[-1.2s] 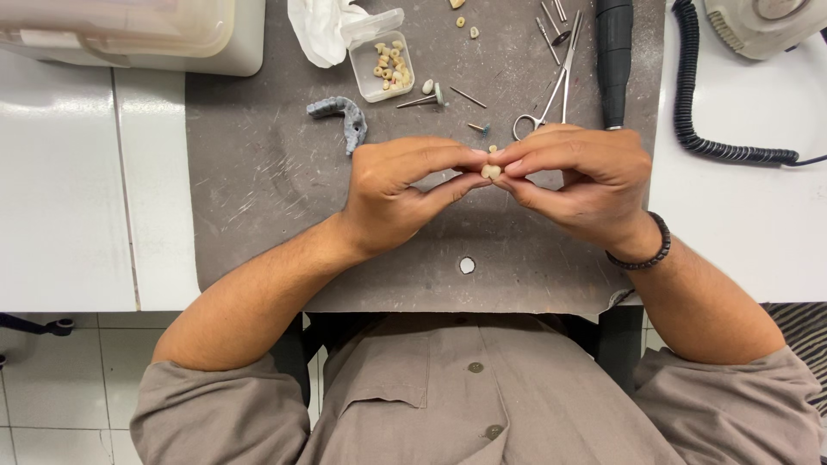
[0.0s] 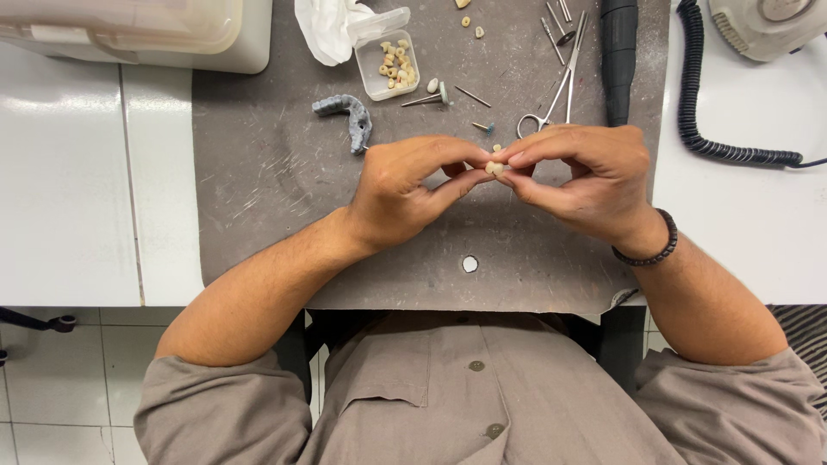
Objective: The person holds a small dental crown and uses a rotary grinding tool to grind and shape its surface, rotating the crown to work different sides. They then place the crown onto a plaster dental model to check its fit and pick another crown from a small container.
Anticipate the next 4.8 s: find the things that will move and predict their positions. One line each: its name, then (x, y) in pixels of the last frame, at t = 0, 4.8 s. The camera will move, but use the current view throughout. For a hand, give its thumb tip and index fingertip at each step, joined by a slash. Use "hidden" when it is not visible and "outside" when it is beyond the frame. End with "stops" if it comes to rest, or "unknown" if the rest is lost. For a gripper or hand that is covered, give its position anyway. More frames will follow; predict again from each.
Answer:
small ivory dental crown: (495, 168) (480, 236)
right hand: (505, 176)/(511, 157) (483, 233)/(488, 233)

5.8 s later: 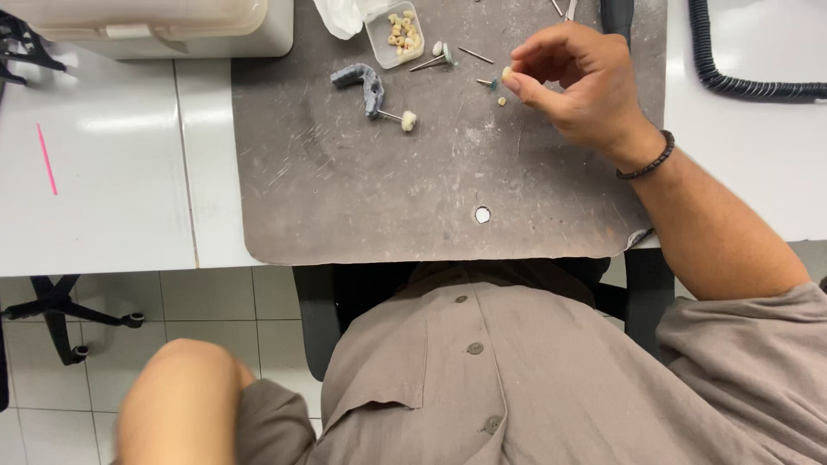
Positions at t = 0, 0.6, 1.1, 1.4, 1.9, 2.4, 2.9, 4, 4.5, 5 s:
small ivory dental crown: (508, 75) (503, 76) (496, 101) (491, 103) (492, 103) (494, 103) (486, 93) (469, 70) (468, 79) (498, 110)
black rotary grinding handpiece: (618, 13) (618, 13) (618, 13) (618, 13) (618, 13) (618, 13) (618, 13) (650, 58) (570, 96) (577, 151)
right hand: (510, 76)/(518, 66) (512, 81)/(519, 62) (506, 107)/(512, 90) (500, 111)/(506, 92) (500, 112)/(508, 93) (502, 111)/(510, 92) (596, 11)/(567, 0) (600, 36)/(605, 9) (523, 82)/(531, 47) (516, 114)/(524, 90)

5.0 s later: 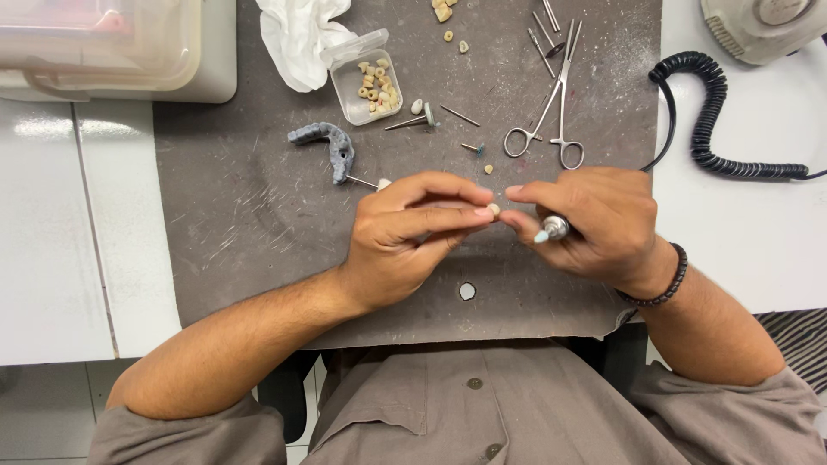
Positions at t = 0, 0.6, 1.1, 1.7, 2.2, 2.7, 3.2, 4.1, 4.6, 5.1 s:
small ivory dental crown: (492, 209) (492, 209) (496, 214) (504, 230) (508, 236) (509, 235) (508, 233) (497, 213) (497, 214) (489, 193)
black rotary grinding handpiece: (561, 226) (553, 241) (565, 231) (543, 228) (542, 225) (548, 225) (547, 225) (581, 219) (564, 203) (641, 209)
left hand: (472, 226)/(489, 211) (475, 219)/(485, 198) (476, 233)/(487, 216) (482, 245)/(494, 227) (484, 253)/(499, 236) (484, 250)/(499, 235) (486, 248)/(498, 229) (478, 222)/(492, 206) (481, 221)/(495, 200) (471, 197)/(491, 182)
right hand: (509, 209)/(521, 189) (500, 213)/(511, 197) (511, 231)/(523, 196) (477, 257)/(548, 227) (479, 259)/(546, 229) (482, 260)/(556, 230) (485, 257)/(563, 230) (532, 204)/(538, 190) (537, 203)/(531, 176) (615, 240)/(613, 210)

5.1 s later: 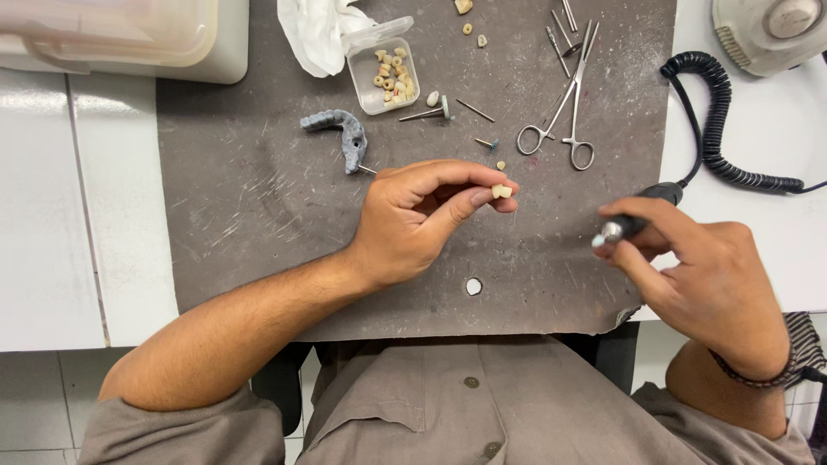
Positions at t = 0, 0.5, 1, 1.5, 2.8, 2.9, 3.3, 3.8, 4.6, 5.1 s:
small ivory dental crown: (501, 191) (502, 188) (500, 194) (493, 203) (500, 210) (502, 211) (501, 210) (504, 208) stops
black rotary grinding handpiece: (641, 212) (740, 199) (760, 229) (678, 286) (682, 283) (686, 281) (684, 285) (686, 280) (653, 312) (653, 321)
left hand: (484, 195)/(505, 181) (490, 206)/(506, 178) (492, 210)/(505, 173) (489, 217)/(488, 188) (491, 218)/(497, 197) (492, 218)/(496, 197) (493, 217)/(497, 196) (495, 219)/(503, 191) (490, 218)/(498, 206) (494, 219)/(499, 206)
right hand: (615, 241)/(614, 212) (724, 277)/(735, 244) (614, 220)/(637, 193) (539, 251)/(565, 224) (540, 240)/(564, 216) (546, 238)/(569, 214) (542, 238)/(566, 216) (545, 243)/(569, 218) (536, 238)/(570, 216) (530, 244)/(564, 222)

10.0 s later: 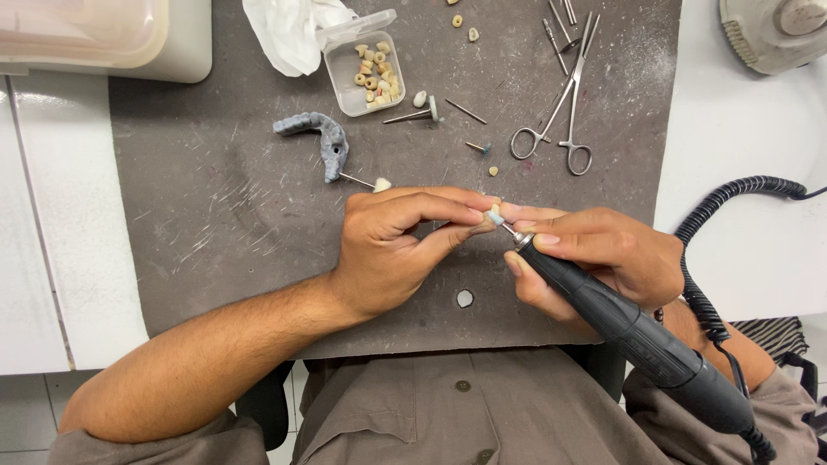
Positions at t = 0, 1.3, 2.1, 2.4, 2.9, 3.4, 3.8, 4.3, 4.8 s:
black rotary grinding handpiece: (637, 337) (660, 319) (639, 334) (642, 333) (641, 331) (632, 337) (630, 335) (628, 334) (641, 323)
right hand: (510, 257)/(543, 228) (533, 257)/(564, 223) (511, 258)/(544, 230) (516, 250)/(549, 224) (511, 254)/(544, 224) (510, 254)/(544, 226) (510, 259)/(546, 232) (508, 262)/(539, 233) (527, 258)/(563, 227)

